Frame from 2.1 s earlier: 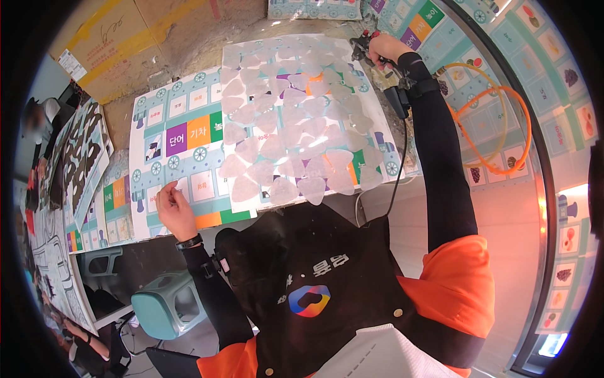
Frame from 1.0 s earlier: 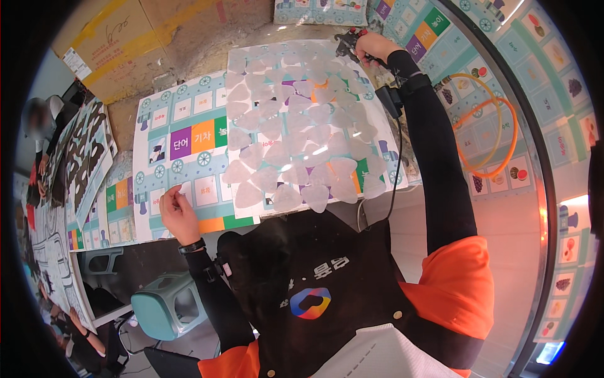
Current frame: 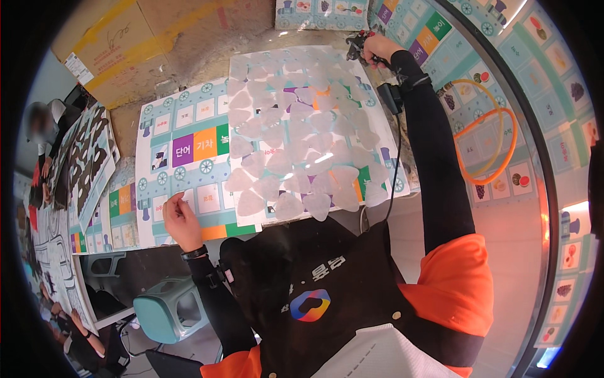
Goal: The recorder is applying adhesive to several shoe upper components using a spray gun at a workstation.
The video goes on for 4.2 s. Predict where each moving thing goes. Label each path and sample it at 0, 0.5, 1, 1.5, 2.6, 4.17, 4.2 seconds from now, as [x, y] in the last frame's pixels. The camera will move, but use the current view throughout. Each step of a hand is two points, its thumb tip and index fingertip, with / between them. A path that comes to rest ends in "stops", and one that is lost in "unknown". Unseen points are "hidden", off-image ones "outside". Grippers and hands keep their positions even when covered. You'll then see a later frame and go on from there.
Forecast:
black adhesive spray gun: [360, 45] [365, 44] [349, 41] [343, 44] [328, 32] [346, 37] [347, 37]
right hand: [367, 54]/[372, 59] [371, 51]/[375, 58] [355, 50]/[359, 56] [352, 51]/[355, 56] [335, 41]/[338, 45] [353, 44]/[356, 48] [352, 45]/[356, 48]

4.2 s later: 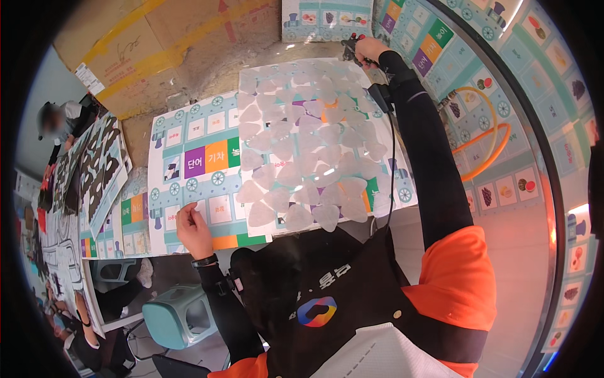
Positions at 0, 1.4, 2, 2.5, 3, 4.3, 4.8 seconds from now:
black adhesive spray gun: [352, 48] [314, 45] [316, 43] [320, 45] [326, 55] [315, 57] [317, 56]
right hand: [358, 56]/[362, 60] [323, 53]/[327, 56] [325, 52]/[328, 55] [331, 55]/[333, 56] [339, 62]/[342, 65] [327, 65]/[329, 69] [328, 65]/[330, 68]

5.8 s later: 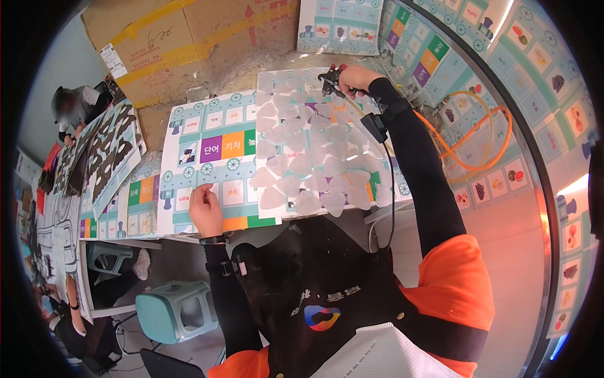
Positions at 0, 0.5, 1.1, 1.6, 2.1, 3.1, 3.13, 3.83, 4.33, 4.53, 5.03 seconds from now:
black adhesive spray gun: [332, 80] [337, 80] [351, 71] [352, 76] [355, 77] [350, 84] [350, 84] [356, 89] [362, 100] [359, 105] [366, 107]
right hand: [344, 87]/[346, 90] [349, 87]/[352, 90] [359, 82]/[360, 86] [362, 84]/[365, 88] [364, 85]/[367, 90] [364, 94]/[366, 98] [364, 95]/[365, 98] [369, 100]/[371, 102] [376, 112]/[378, 115] [374, 117]/[377, 119] [379, 121]/[380, 121]

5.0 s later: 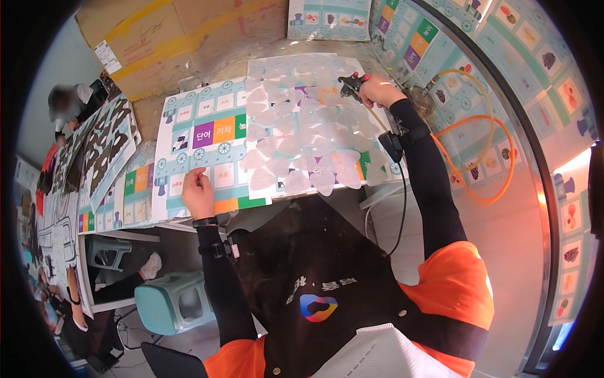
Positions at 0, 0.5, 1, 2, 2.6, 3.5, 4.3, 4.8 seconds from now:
black adhesive spray gun: [353, 87] [357, 70] [353, 68] [361, 70] [430, 124] [429, 143] [419, 149] [429, 155]
left hand: [201, 176]/[202, 171] [209, 168]/[208, 164] [209, 168]/[209, 165] [209, 169]/[209, 166] [208, 168]/[208, 164] [177, 252]/[138, 242] [355, 373]/[364, 365] [289, 377]/[303, 359]
right hand: [367, 100]/[368, 100] [363, 83]/[360, 79] [367, 73]/[359, 68] [374, 77]/[364, 69] [418, 121]/[416, 117] [429, 155]/[421, 140] [421, 163]/[412, 146] [425, 161]/[425, 153]

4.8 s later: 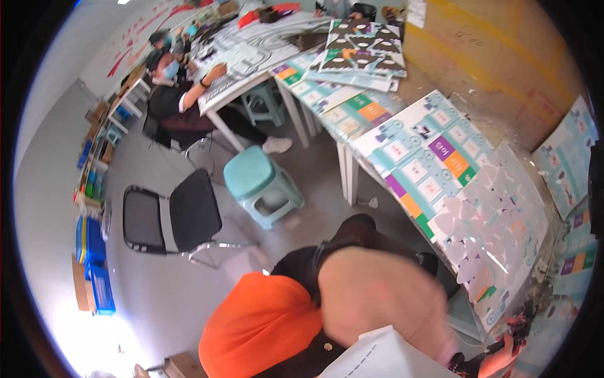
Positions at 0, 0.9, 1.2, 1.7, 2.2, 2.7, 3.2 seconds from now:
black adhesive spray gun: [517, 326] [542, 217] [535, 209] [531, 204] [534, 209] [532, 210] [524, 210]
left hand: [391, 348]/[405, 345] [411, 167]/[412, 165] stops
right hand: [513, 327]/[517, 323] [541, 229]/[538, 232] [533, 220]/[532, 223] [531, 218]/[530, 219] [534, 222]/[533, 224] [531, 224]/[530, 224] [525, 225]/[524, 227]

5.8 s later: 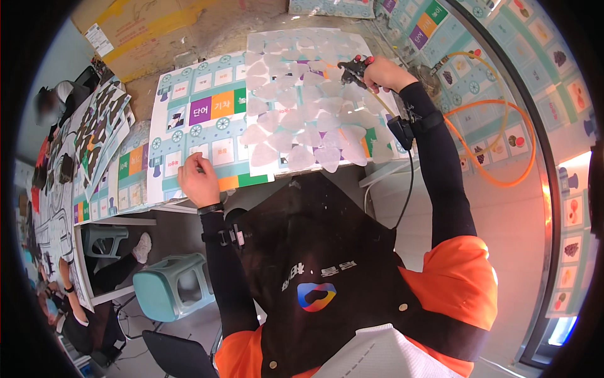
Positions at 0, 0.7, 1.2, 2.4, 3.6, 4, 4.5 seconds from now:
black adhesive spray gun: [355, 71] [351, 86] [351, 88] [372, 98] [378, 105] [382, 119] [381, 120]
right hand: [369, 82]/[372, 85] [370, 103]/[368, 100] [370, 103]/[369, 101] [389, 117]/[386, 111] [396, 121]/[395, 116] [399, 136]/[394, 130] [401, 139]/[391, 131]

